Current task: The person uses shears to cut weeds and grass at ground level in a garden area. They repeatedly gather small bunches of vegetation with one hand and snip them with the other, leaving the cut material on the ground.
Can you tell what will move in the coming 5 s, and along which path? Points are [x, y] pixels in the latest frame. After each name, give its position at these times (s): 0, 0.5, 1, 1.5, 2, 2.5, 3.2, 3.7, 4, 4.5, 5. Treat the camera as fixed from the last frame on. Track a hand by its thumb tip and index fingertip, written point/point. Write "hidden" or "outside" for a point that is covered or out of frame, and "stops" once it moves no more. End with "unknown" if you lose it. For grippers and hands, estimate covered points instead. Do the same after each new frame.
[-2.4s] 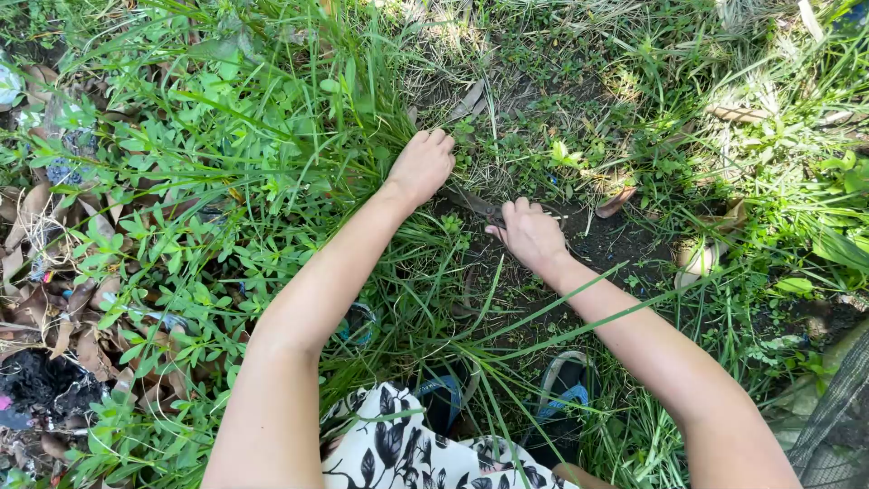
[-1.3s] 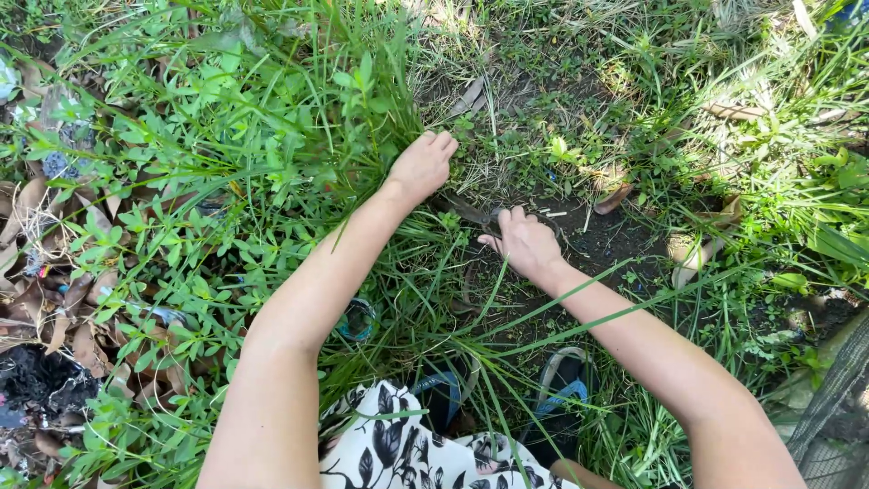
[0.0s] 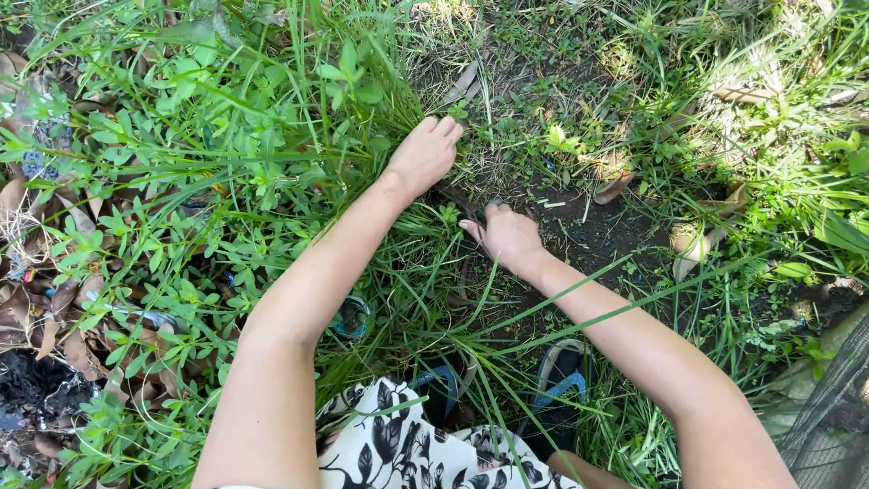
dark metal shears: [474, 213] [471, 219] [497, 210] [489, 194] [589, 240] [840, 301] [738, 184] [605, 164] [568, 261] [586, 267] [552, 257]
bunch of long grass: [396, 111] [390, 100] [392, 106] [392, 107] [410, 124] [649, 267] hidden hidden hidden hidden hidden
left hand: [443, 153]/[442, 148] [442, 134]/[447, 128] [444, 143]/[440, 140] [444, 143]/[442, 136] [474, 158]/[480, 153] [640, 332]/[629, 330] [437, 354]/[478, 319] [380, 380]/[398, 335] [493, 325]/[482, 318] [445, 233]/[448, 227] [444, 247]/[446, 243]
right hand: [464, 224]/[490, 222] [460, 234]/[492, 226] [480, 220]/[515, 211] [476, 207]/[508, 201] [558, 250]/[589, 268] [841, 320]/[789, 351] [744, 197]/[715, 232] [614, 166]/[602, 210] [567, 280]/[575, 293] [574, 281]/[606, 274] [537, 285]/[575, 262]

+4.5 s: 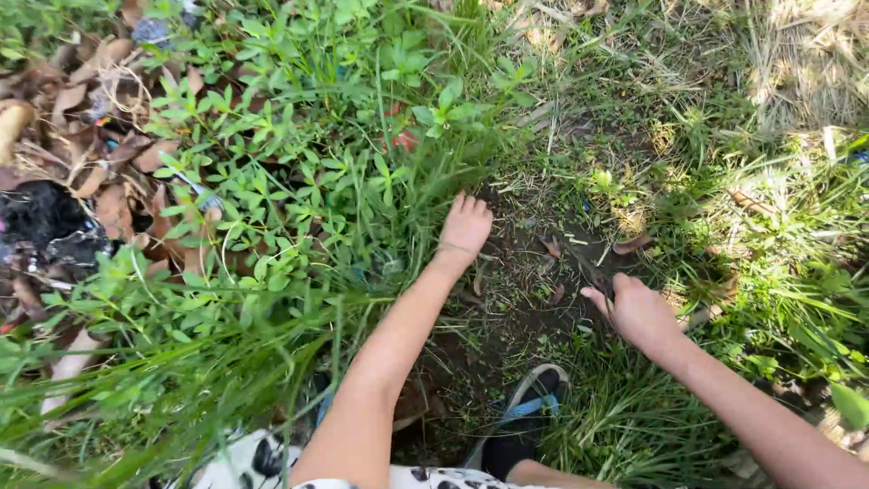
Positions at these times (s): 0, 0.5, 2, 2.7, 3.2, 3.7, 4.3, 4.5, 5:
dark metal shears: [603, 284] [570, 270] [566, 298] [574, 261] [574, 262] [593, 252] [605, 280] [604, 280] [601, 261]
left hand: [481, 218]/[485, 214] [477, 229]/[479, 227] [473, 241]/[475, 228] [472, 241]/[474, 228] stops
right hand: [589, 292]/[616, 297] [549, 290]/[588, 282] [560, 314]/[585, 312] [562, 272]/[592, 271] [557, 275]/[592, 273] [575, 265]/[601, 273] [585, 293]/[626, 298] [584, 292]/[623, 301] [586, 271]/[617, 280]

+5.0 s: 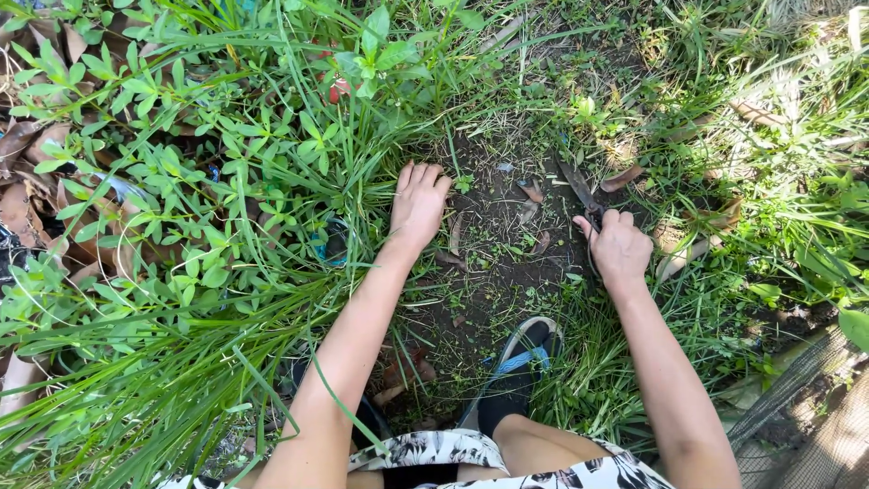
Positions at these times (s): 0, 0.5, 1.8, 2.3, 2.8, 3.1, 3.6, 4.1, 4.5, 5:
dark metal shears: [591, 208] [605, 238] [606, 226] [589, 181] [592, 196] [595, 201] [589, 201] [590, 194] stops
clump of grass and weed clippings: hidden [528, 135] [619, 69] hidden hidden hidden hidden hidden hidden hidden
left hand: [444, 196]/[446, 185] [548, 167]/[552, 150] [599, 14]/[590, 3] unknown
right hand: [575, 221]/[608, 227] [587, 246]/[610, 254] [591, 230]/[615, 243] [571, 193]/[610, 198] [578, 206]/[614, 208] [579, 210]/[613, 216] [574, 211]/[607, 212] [581, 208]/[615, 201] stops

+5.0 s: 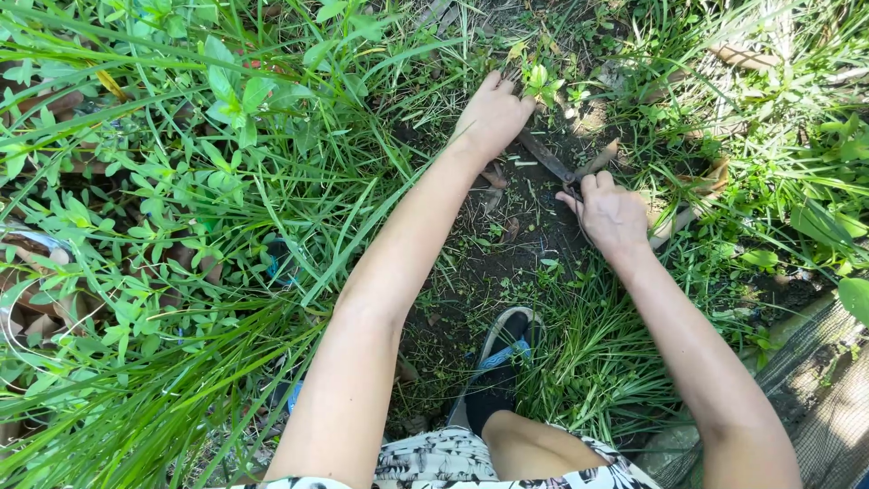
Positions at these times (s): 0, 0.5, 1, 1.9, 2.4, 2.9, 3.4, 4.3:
dark metal shears: [568, 178] [565, 180] [561, 173] [572, 152] [570, 156] [582, 177] [524, 150] [496, 100]
small leafy weed sprig: [542, 83] [542, 83] [542, 83] [558, 97] [568, 94] hidden hidden hidden
left hand: [505, 125]/[523, 111] [515, 130]/[527, 115] [514, 119]/[527, 113] [534, 104]/[548, 88] [543, 117]/[561, 102] [440, 87]/[466, 38] [436, 60]/[446, 59] [410, 52]/[426, 46]
right hand: [556, 199]/[591, 189] [548, 203]/[586, 192] [546, 186]/[587, 181] [555, 167]/[599, 149] [552, 170]/[591, 168] [561, 194]/[602, 199] [508, 164]/[551, 153] [475, 115]/[520, 105]

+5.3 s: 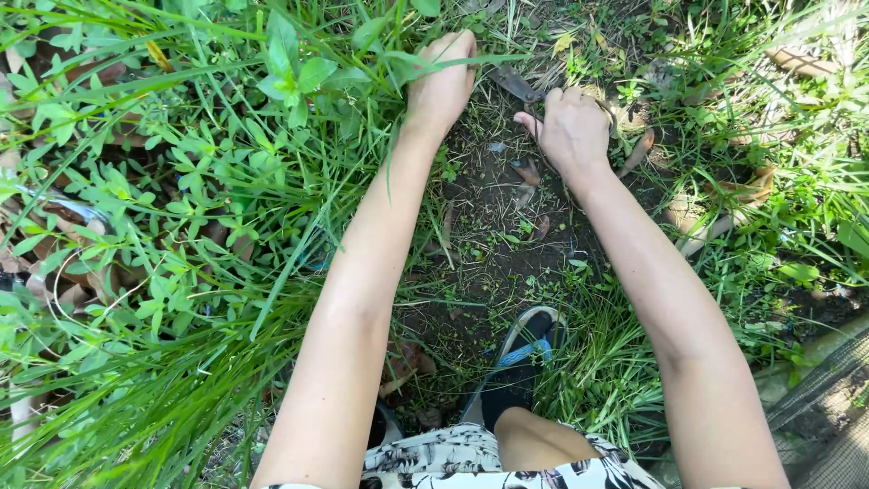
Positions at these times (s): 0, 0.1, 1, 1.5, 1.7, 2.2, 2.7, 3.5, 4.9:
dark metal shears: [538, 102] [537, 101] [639, 208] [635, 184] [628, 161] [623, 110] [637, 128] [603, 228] [474, 250]
small tuft of green weeds: hidden hidden hidden [625, 95] [613, 52] [597, 36] [609, 34] hidden hidden
left hand: [467, 64]/[470, 63] [465, 68]/[470, 65] [541, 89]/[568, 78] [605, 107]/[616, 112] [613, 64]/[631, 46] [600, 35]/[606, 25] [610, 47]/[622, 37] [449, 190]/[449, 169] [425, 177]/[438, 177]
right hand: [512, 113]/[561, 108] [512, 113]/[560, 111] [622, 213]/[652, 235] [612, 198]/[657, 209] [607, 183]/[654, 190] [603, 131]/[636, 136] [605, 145]/[628, 167] [595, 229]/[586, 258] [480, 227]/[475, 275]

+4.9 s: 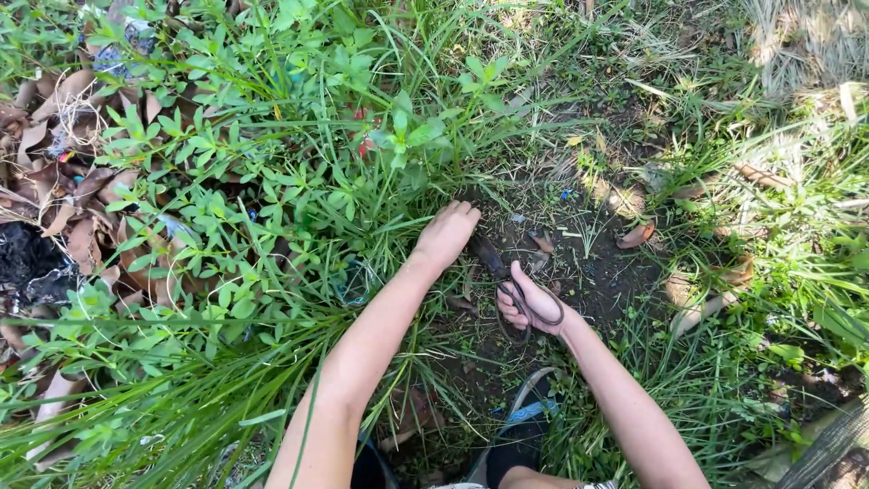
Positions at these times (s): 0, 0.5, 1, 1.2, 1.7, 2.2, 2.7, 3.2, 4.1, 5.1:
dark metal shears: [505, 278] [499, 279] [521, 287] [509, 293] [500, 289] [498, 291] [494, 285] [497, 296] [522, 314] [490, 302]
left hand: [464, 219]/[475, 220] [462, 221]/[474, 218] [453, 236]/[460, 221] [454, 247]/[460, 226] [461, 225]/[465, 226] [461, 227]/[464, 228] [465, 229]/[467, 230] [458, 242]/[463, 237] [474, 278]/[458, 245] [454, 252]/[454, 248]
right hand: [512, 257]/[505, 301] [504, 264]/[501, 305] [540, 276]/[517, 318] [525, 278]/[510, 321] [517, 272]/[502, 315] [509, 273]/[504, 315] [507, 266]/[493, 309] [515, 279]/[503, 323] [540, 297]/[522, 342] [505, 287]/[490, 329]

